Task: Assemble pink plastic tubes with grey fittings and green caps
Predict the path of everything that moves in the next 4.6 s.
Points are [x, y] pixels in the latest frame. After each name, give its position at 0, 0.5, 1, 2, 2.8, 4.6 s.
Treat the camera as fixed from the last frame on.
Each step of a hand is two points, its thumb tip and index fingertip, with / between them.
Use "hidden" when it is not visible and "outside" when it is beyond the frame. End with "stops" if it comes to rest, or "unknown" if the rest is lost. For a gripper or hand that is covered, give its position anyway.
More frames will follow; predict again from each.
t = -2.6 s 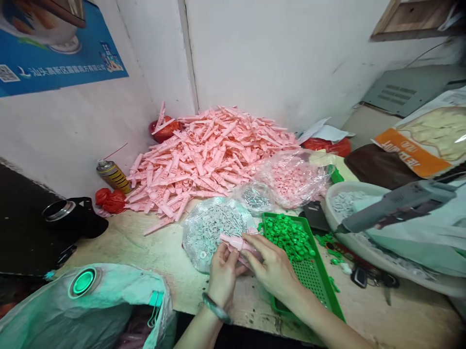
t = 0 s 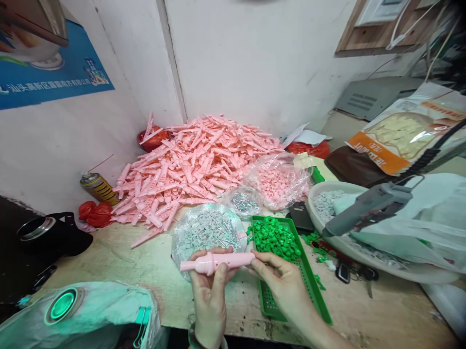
pink plastic tube: [218, 262] [235, 263] [234, 271] [238, 283] [252, 300] hidden
grey electric screwdriver: [368, 209] [368, 209] [368, 209] [368, 209] [312, 280] [329, 203]
small green cap: hidden hidden [243, 260] [249, 276] hidden hidden
left hand: [224, 263]/[206, 253] [230, 250]/[227, 244] [226, 244]/[236, 254] [239, 252]/[246, 261] [256, 268]/[253, 275] [192, 205]/[191, 199]
right hand: [252, 264]/[245, 257] [263, 225]/[262, 228] [246, 261]/[239, 257] [362, 246]/[440, 235] [269, 279]/[277, 291] [256, 233]/[256, 220]

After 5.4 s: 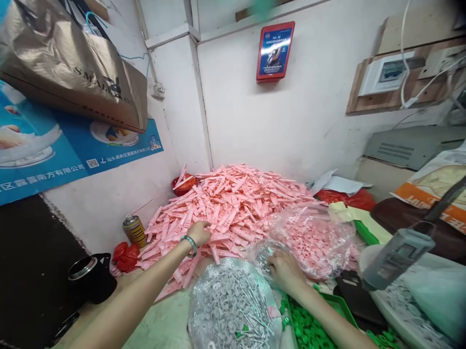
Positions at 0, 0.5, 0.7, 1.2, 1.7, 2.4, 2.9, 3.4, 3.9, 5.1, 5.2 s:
pink tube lower half: hidden hidden hidden [248, 310] outside outside outside outside outside outside outside
left hand: [213, 229]/[211, 225] [245, 207]/[242, 201] [240, 216]/[238, 209] [247, 315]/[247, 301] [249, 335]/outside [257, 346]/outside [233, 345]/outside [243, 337]/[250, 341] [228, 345]/[235, 347] [248, 348]/outside outside

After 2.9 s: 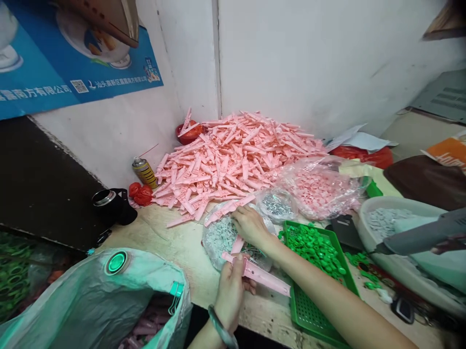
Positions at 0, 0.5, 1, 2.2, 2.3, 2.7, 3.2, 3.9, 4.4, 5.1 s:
pink tube lower half: [256, 274] [253, 263] [247, 269] [258, 274] [266, 286] [268, 293] [262, 297] [246, 273] [249, 263] [258, 261]
pink tube upper half: [238, 244] [238, 244] [238, 244] [238, 244] [238, 244] [238, 244] [238, 244] [249, 222] [249, 254] [258, 257]
left hand: [243, 252]/[247, 257] [251, 248]/[253, 251] [239, 252]/[241, 254] [255, 254]/[256, 257] [256, 256]/[260, 264] [262, 278]/[257, 258] [273, 279]/[274, 263] [241, 258]/[235, 254] [251, 250]/[250, 245] [250, 254]/[252, 247]
right hand: [236, 219]/[231, 222] [261, 264]/[251, 264] [243, 230]/[236, 231] [255, 266]/[256, 251] [253, 263]/[253, 252] [264, 234]/[257, 230] [282, 257]/[272, 271] [253, 231]/[250, 219] [258, 267]/[244, 252] [265, 266]/[253, 248]

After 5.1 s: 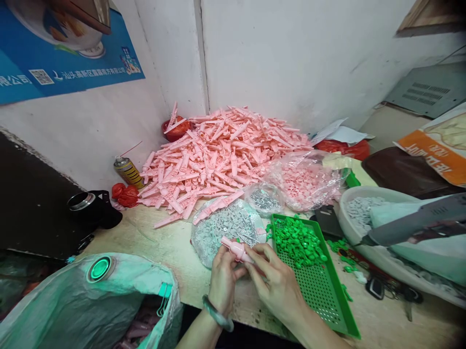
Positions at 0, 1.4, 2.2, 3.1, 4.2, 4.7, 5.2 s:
pink tube lower half: [245, 257] [243, 242] [255, 261] [260, 265] [261, 265] [257, 254] [252, 254]
pink tube upper half: [245, 253] [244, 240] [257, 259] [262, 264] [264, 264] [259, 252] [254, 252]
left hand: [237, 251]/[239, 244] [236, 237]/[230, 234] [251, 251]/[237, 235] [256, 237]/[262, 246] [252, 240]/[260, 241] [258, 251]/[256, 245] [255, 256]/[252, 247]
right hand: [251, 261]/[240, 245] [288, 177]/[287, 175] [290, 309]/[271, 263] [284, 235]/[282, 239] [272, 261]/[266, 252] [270, 267]/[263, 263] [270, 268]/[262, 257]

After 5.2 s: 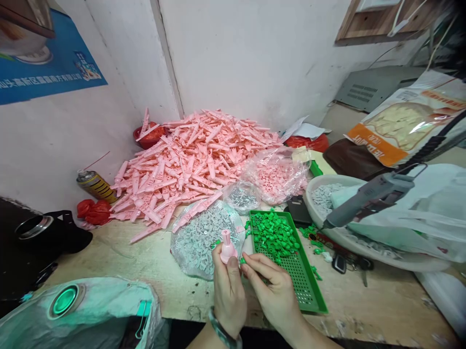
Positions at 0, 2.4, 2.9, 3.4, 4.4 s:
grey electric screwdriver: [370, 199] [325, 250] [342, 265] [363, 282] [372, 290]
pink tube lower half: [229, 255] [250, 285] [248, 290] stops
pink tube upper half: [229, 253] [250, 283] [248, 287] stops
small green cap: [242, 261] [260, 284] hidden hidden hidden
left hand: [230, 257]/[229, 248] [245, 257]/[252, 263] [251, 259]/[256, 266] [242, 257]/[256, 269] [240, 260]/[255, 279]
right hand: [244, 267]/[236, 256] [287, 257]/[289, 264] unknown

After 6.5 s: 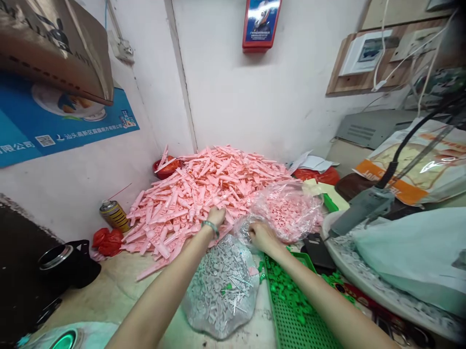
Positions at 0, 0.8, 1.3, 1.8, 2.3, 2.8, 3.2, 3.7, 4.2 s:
pink tube half shell: hidden [237, 307] [227, 318] [224, 313] [227, 313] [235, 320] [226, 309] [219, 312] [235, 341]
right hand: [248, 233]/[249, 234] [249, 307]/[246, 318] [233, 301]/[230, 307] [236, 295]/[223, 292] [241, 320]/[230, 324] [238, 275]/[235, 282] [238, 311]/[231, 320] outside/[216, 326] [233, 268]/[229, 274]

